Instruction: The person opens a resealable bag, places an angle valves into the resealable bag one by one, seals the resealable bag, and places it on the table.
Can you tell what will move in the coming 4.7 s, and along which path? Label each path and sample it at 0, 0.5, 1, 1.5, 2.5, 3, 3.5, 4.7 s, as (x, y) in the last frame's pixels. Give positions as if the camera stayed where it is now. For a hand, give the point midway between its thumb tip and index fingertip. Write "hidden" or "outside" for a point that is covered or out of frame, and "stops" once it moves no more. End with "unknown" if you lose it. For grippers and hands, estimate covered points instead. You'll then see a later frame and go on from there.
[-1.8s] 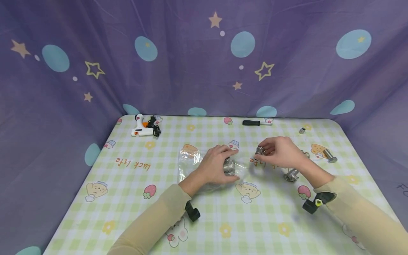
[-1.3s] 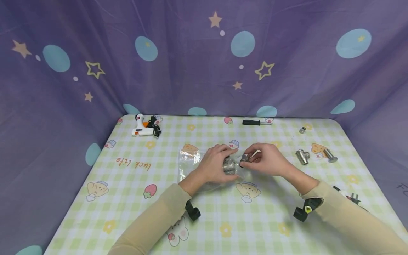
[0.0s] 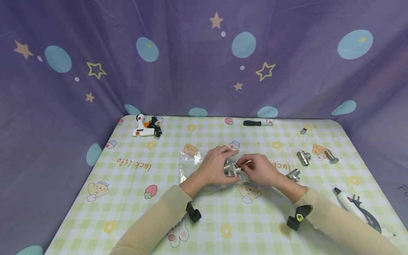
silver angle valve: (293, 175) (293, 175) (293, 175) (293, 175) (293, 173) (287, 167) (272, 160) (238, 164)
right hand: (236, 166) (248, 161) (267, 158) (280, 161) (283, 176) (277, 169) (265, 160) (234, 165)

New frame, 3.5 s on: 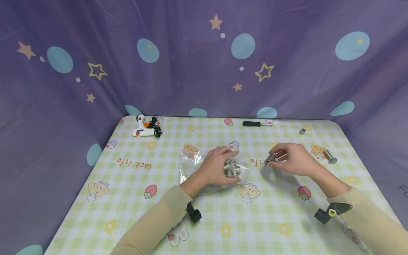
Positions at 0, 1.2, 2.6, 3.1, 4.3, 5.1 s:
silver angle valve: (271, 159) (237, 164) (237, 169) stops
right hand: (264, 160) (233, 165) (241, 162) (261, 148) (291, 151) (292, 155)

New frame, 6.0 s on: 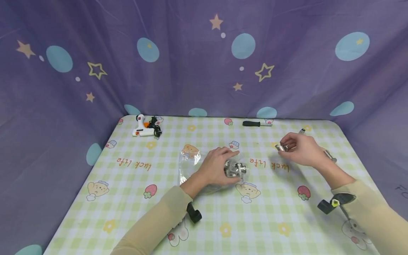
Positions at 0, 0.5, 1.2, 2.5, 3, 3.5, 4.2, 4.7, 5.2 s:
silver angle valve: (282, 147) (265, 151) (243, 163) (239, 167) (239, 167) (239, 167) (239, 167) (239, 167) hidden
right hand: (275, 149) (258, 153) (238, 165) (237, 164) (246, 158) (263, 143) (261, 154) (247, 174) (241, 181)

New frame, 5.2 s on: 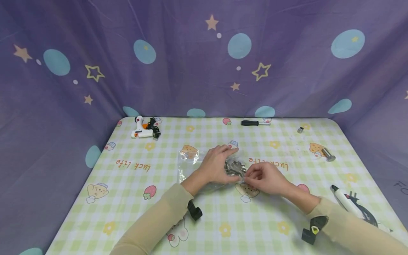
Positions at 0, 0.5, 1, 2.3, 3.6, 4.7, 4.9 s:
clear resealable plastic bag: (212, 169) (214, 170) (217, 169) (221, 166) (225, 153) stops
left hand: (235, 164) (238, 150) (237, 151) (213, 132) (193, 131) (204, 132) (205, 132)
right hand: (240, 180) (242, 182) (241, 185) (254, 159) (255, 129) (215, 128) (208, 130)

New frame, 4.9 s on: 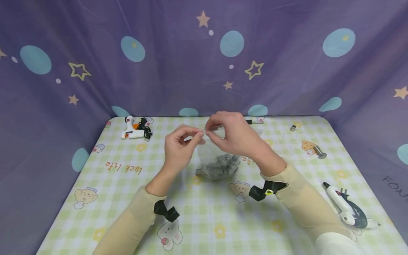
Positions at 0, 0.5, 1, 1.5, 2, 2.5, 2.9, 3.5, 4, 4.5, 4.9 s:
left hand: (197, 133) (197, 133) (198, 132) (206, 135) (204, 135) (202, 133) (216, 133) (208, 133) stops
right hand: (201, 132) (198, 133) (207, 133) (210, 135) (217, 136) (222, 134) (222, 132) (223, 135) (228, 134) (237, 134) (239, 135)

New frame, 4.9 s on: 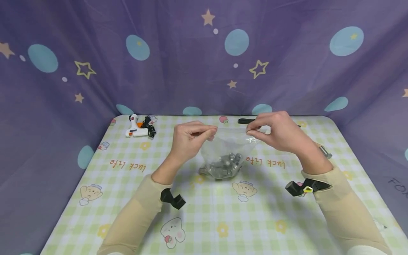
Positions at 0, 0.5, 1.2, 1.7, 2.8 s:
clear resealable plastic bag: (224, 154) (225, 154) (225, 153) (234, 163) (232, 165)
left hand: (212, 131) (211, 131) (206, 131) (203, 148) (213, 159)
right hand: (243, 134) (247, 134) (251, 134) (264, 146) (252, 133)

